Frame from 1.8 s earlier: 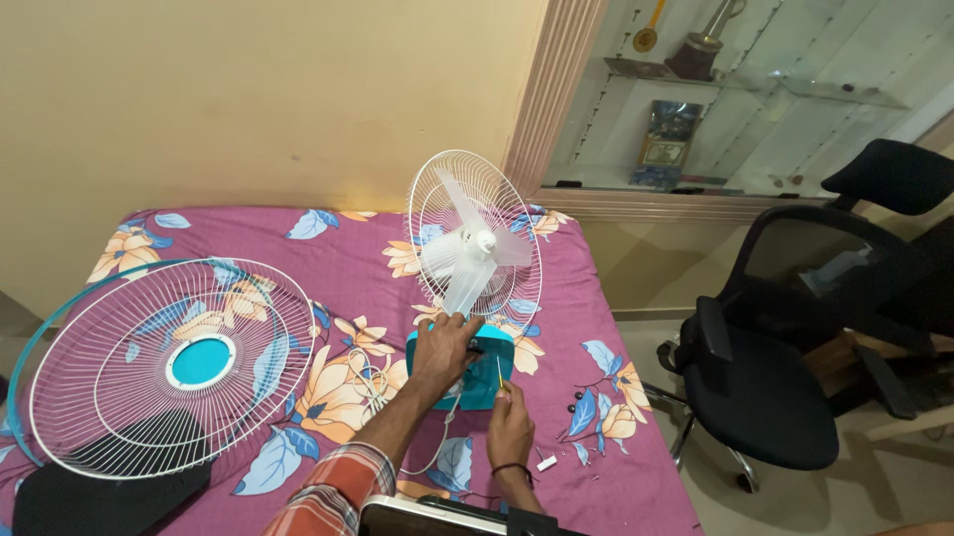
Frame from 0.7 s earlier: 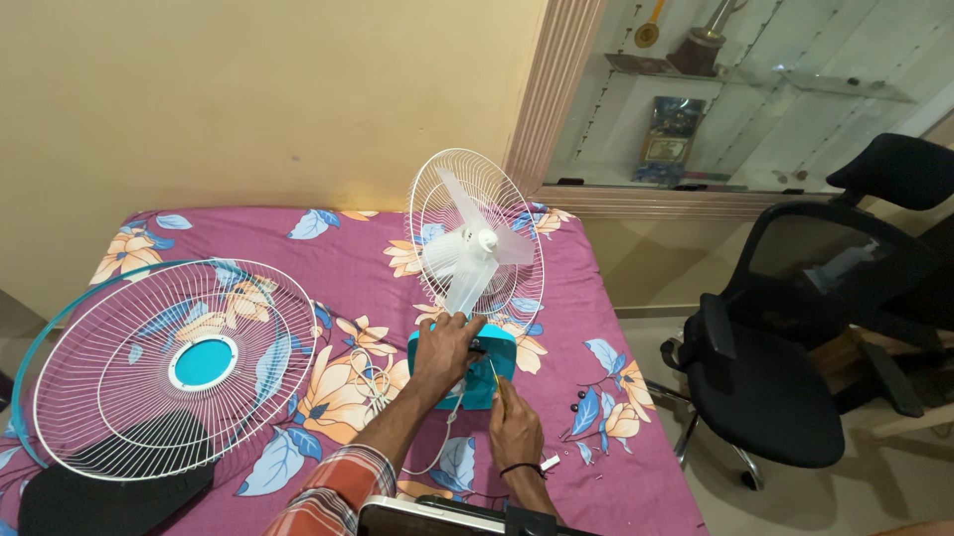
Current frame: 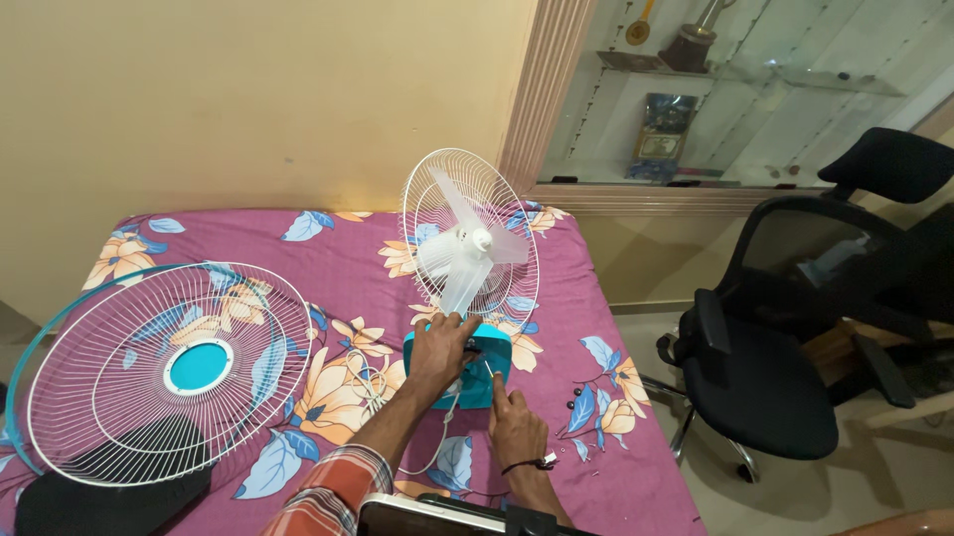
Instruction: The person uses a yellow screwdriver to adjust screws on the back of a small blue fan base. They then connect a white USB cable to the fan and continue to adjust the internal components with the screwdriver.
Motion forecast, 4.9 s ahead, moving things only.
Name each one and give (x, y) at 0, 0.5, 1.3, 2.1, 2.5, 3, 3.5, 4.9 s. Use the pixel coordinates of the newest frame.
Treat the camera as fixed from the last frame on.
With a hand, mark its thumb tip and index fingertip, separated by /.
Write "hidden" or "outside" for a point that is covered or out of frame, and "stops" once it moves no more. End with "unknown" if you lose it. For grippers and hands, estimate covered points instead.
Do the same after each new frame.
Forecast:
yellow screwdriver: (493, 381) (498, 382) (513, 384) (512, 383) (501, 383) (504, 382) (500, 383) (495, 395)
right hand: (493, 401)/(499, 373) (499, 385)/(499, 373) (516, 399)/(515, 380) (514, 396)/(512, 376) (505, 397)/(504, 378) stops

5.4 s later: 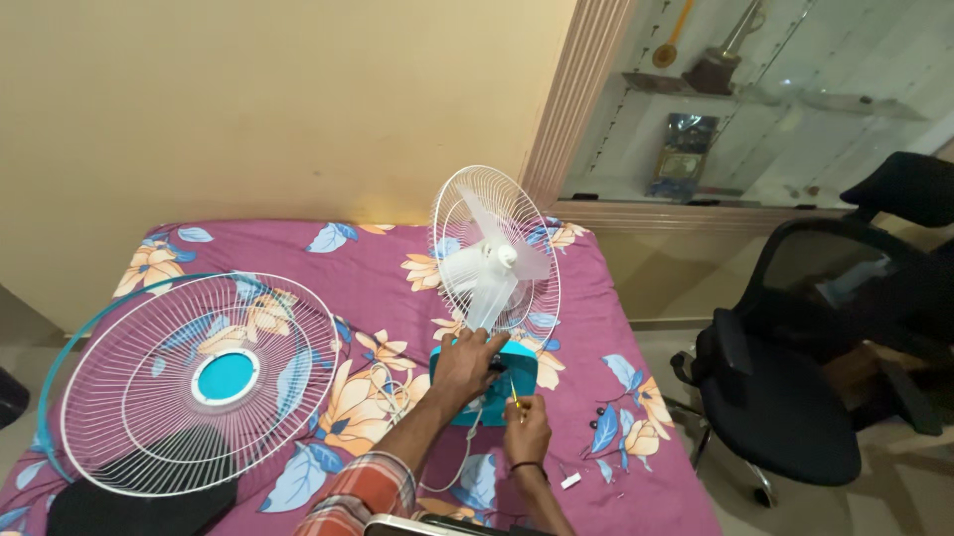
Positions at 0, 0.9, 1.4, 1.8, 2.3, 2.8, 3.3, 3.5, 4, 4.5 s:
right hand: (511, 396)/(516, 400) (520, 395)/(505, 393) (511, 394)/(511, 399) (513, 396)/(512, 394) (520, 391)/(504, 390) (516, 397)/(517, 399) (522, 393)/(524, 384) (520, 391)/(519, 388) (523, 388)/(504, 382) (525, 395)/(523, 380)

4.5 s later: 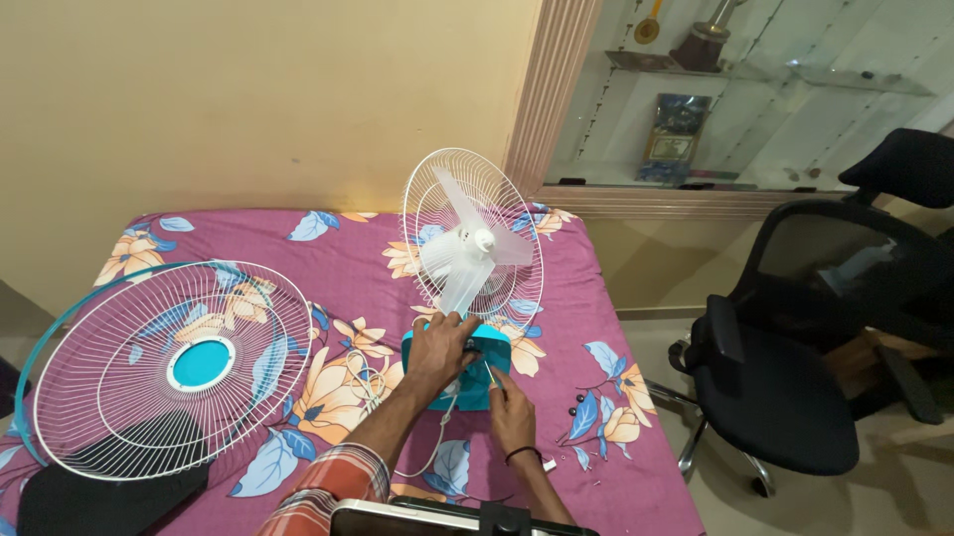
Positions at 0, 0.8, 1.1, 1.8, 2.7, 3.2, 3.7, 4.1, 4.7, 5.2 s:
right hand: (495, 385)/(494, 370) (494, 383)/(490, 362) (492, 382)/(491, 364) (496, 376)/(486, 378) (485, 383)/(486, 383) (490, 376)/(473, 374) (482, 393)/(484, 386) (483, 394)/(491, 370) (484, 391)/(488, 373) (490, 385)/(475, 379)

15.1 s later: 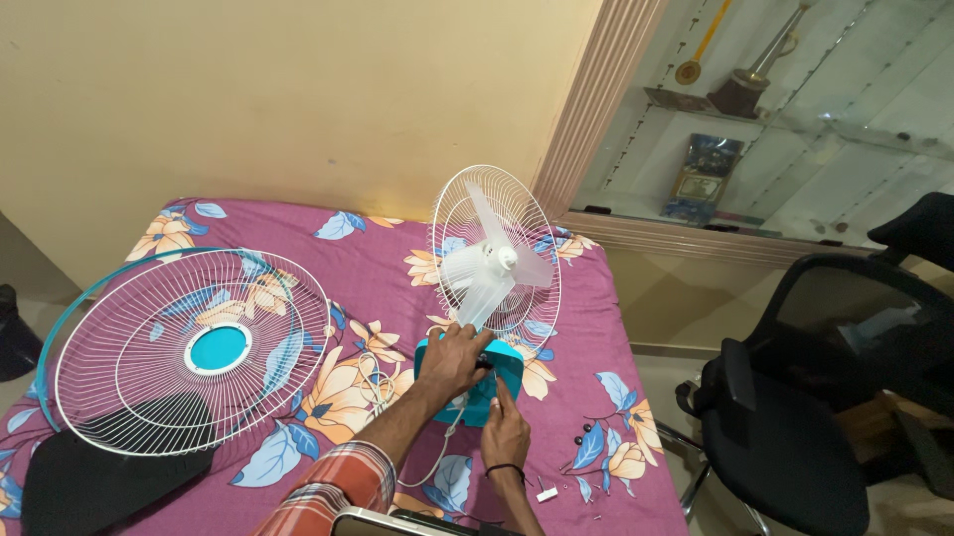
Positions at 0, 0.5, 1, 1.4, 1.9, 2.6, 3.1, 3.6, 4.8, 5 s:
yellow screwdriver: (498, 395) (493, 399) (495, 407) (503, 407) (499, 396) (501, 397) (502, 397) (504, 393) (504, 404) (509, 423)
left hand: (485, 373)/(490, 339) (487, 373)/(490, 341) (483, 373)/(490, 340) (485, 374)/(487, 341) (487, 375)/(487, 340) (486, 372)/(494, 338) (482, 373)/(493, 339) (482, 372)/(492, 339) (469, 373)/(491, 338) (466, 376)/(492, 329)
right hand: (496, 402)/(501, 380) (495, 403)/(498, 382) (506, 400)/(489, 393) (497, 404)/(502, 401) (499, 401)/(500, 396) (506, 393)/(492, 391) (505, 391)/(497, 393) (498, 397)/(504, 403) (502, 402)/(493, 415) (500, 420)/(498, 434)

